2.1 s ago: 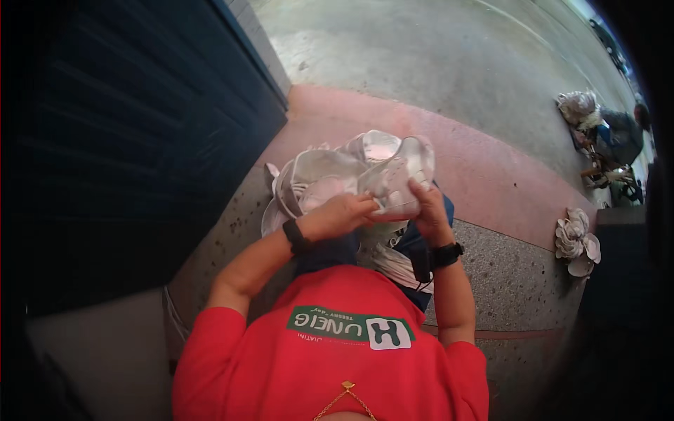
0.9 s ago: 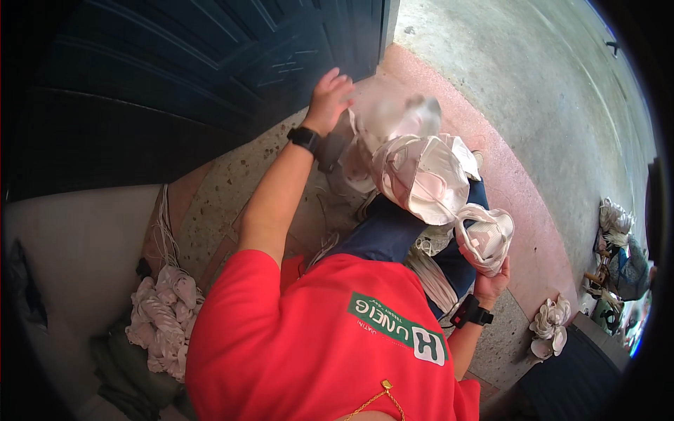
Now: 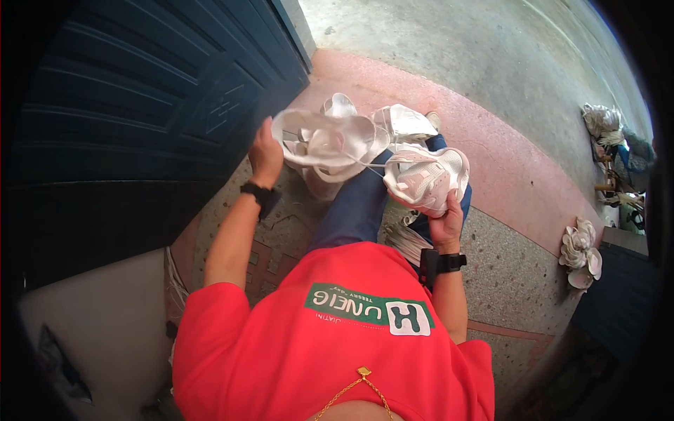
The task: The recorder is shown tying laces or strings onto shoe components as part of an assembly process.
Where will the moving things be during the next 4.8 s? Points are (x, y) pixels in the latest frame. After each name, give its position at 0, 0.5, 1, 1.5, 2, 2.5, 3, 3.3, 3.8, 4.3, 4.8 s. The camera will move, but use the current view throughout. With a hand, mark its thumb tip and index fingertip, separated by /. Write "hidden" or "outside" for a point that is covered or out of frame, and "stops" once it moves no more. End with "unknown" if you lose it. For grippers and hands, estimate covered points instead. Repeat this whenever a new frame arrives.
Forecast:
flat white shoelace: hidden hidden hidden hidden hidden hidden hidden (417, 241) (414, 240) (422, 231) (423, 211)
left hand: (276, 133)/(276, 121) (398, 179)/(397, 172) (396, 191)/(389, 187) (397, 190)/(390, 183) (407, 206)/(409, 195) (397, 234)/(396, 231) (412, 250)/(414, 242) (411, 251)/(408, 246) (409, 246)/(405, 243) (393, 224)/(391, 227) (428, 215)/(420, 223)
right hand: (456, 192)/(448, 180) (456, 198)/(447, 185) (428, 203)/(442, 196) (433, 202)/(438, 200) (439, 225)/(442, 222) (420, 250)/(423, 250) (420, 250)/(420, 246) (418, 247)/(418, 243) (414, 248)/(415, 244) (449, 244)/(449, 246) (426, 213)/(416, 215)

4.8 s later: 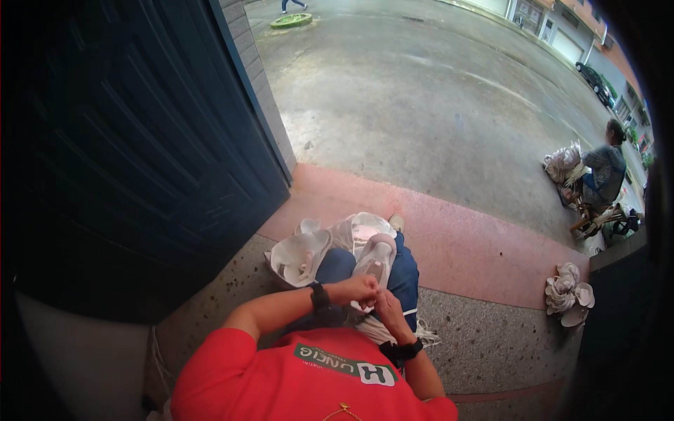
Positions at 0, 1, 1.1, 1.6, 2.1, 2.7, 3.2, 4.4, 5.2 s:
flat white shoelace: (377, 292) (390, 262) (389, 263) (388, 260) (387, 260) (384, 255) (391, 250) (390, 256) (383, 261)
left hand: (380, 293)/(375, 300) (387, 262)/(382, 257) (386, 263)/(381, 258) (384, 263)/(379, 258) (385, 262)/(379, 257) (380, 260)/(382, 248) (381, 258)/(390, 253) (276, 200)/(275, 194) (370, 258)/(367, 261)
right hand: (379, 293)/(373, 296) (396, 264)/(394, 263) (394, 264)/(392, 264) (394, 261)/(393, 262) (392, 264)/(392, 263) (388, 259)/(390, 252) (386, 268)/(393, 252) (573, 321)/(574, 314) (394, 276)/(393, 279)

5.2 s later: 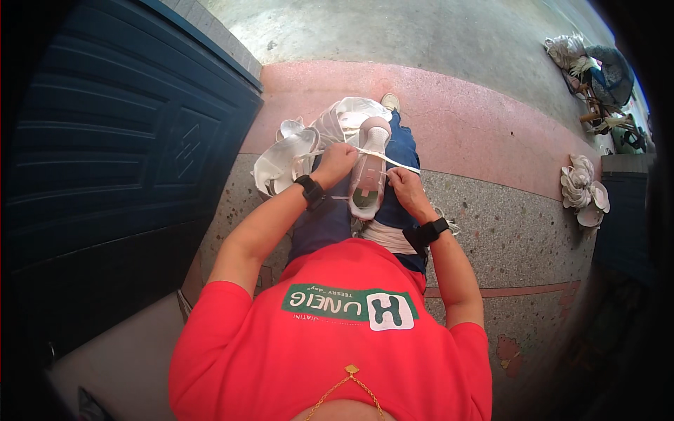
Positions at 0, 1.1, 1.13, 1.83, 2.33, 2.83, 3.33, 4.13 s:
flat white shoelace: (374, 155) (376, 152) (376, 152) (373, 156) (366, 152) (396, 165) (362, 153) (364, 160)
left hand: (356, 155)/(355, 157) (364, 161)/(358, 158) (364, 163)/(358, 159) (361, 162)/(362, 158) (359, 161)/(360, 157) (361, 163)/(365, 160) (359, 162)/(359, 157) (383, 196)/(384, 191)
right hand: (391, 173)/(390, 175) (390, 160)/(393, 157) (389, 161)/(392, 157) (385, 164)/(384, 161) (379, 162)/(377, 159) (605, 227)/(602, 220) (366, 167)/(370, 163) (399, 188)/(394, 190)

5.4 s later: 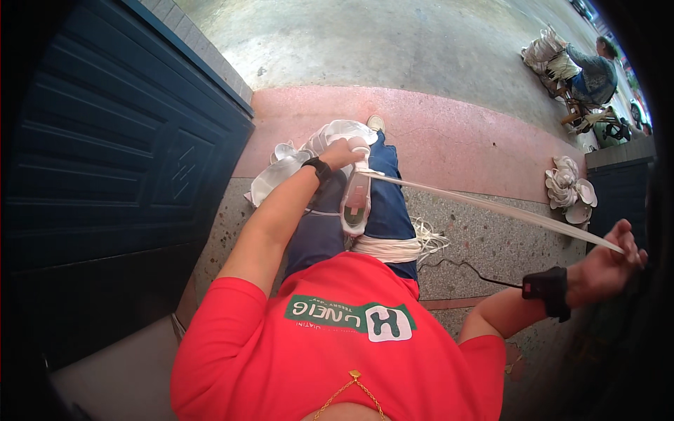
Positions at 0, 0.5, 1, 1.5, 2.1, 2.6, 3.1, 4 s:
flat white shoelace: (463, 198) (460, 193) (451, 191) (453, 193) (463, 180) (404, 172) (367, 168) (354, 171)
left hand: (363, 157)/(354, 154) (358, 168)/(362, 156) (336, 165)/(336, 156) (353, 163)/(349, 168) (362, 158)/(353, 159) (358, 160)/(346, 151) (244, 72)/(242, 88) (335, 185)/(335, 188)
right hand: (593, 210)/(591, 194) (627, 235)/(629, 216) (619, 232)/(622, 202) (625, 225)/(627, 208) (641, 206)/(641, 177) unknown

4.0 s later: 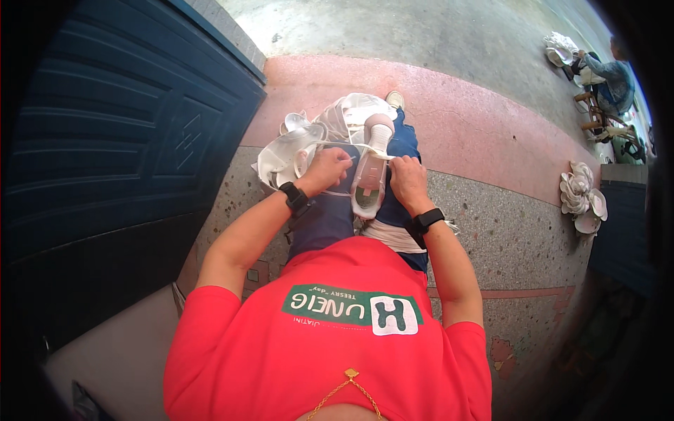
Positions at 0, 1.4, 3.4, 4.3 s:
flat white shoelace: (373, 151) (378, 156) (469, 187) (365, 157)
left hand: (350, 164)/(350, 166) (360, 165)/(362, 160) (397, 150)/(399, 144) (335, 163)/(336, 162)

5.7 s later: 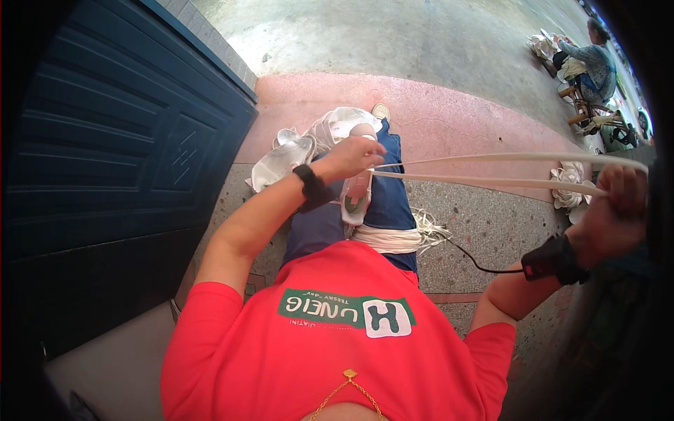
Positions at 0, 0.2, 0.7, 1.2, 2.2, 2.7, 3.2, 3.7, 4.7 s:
flat white shoelace: (463, 171) (470, 175) (351, 166) (360, 167) (356, 165) (357, 167) (382, 168) (380, 161) (369, 169)
left hand: (379, 166)/(382, 156) (393, 187)/(400, 183) (204, 122)/(203, 128) (338, 170)/(339, 178) (341, 167)/(338, 168) (348, 179)/(339, 179) (372, 153)/(376, 146) (379, 161)/(381, 147) (348, 162)/(351, 154)

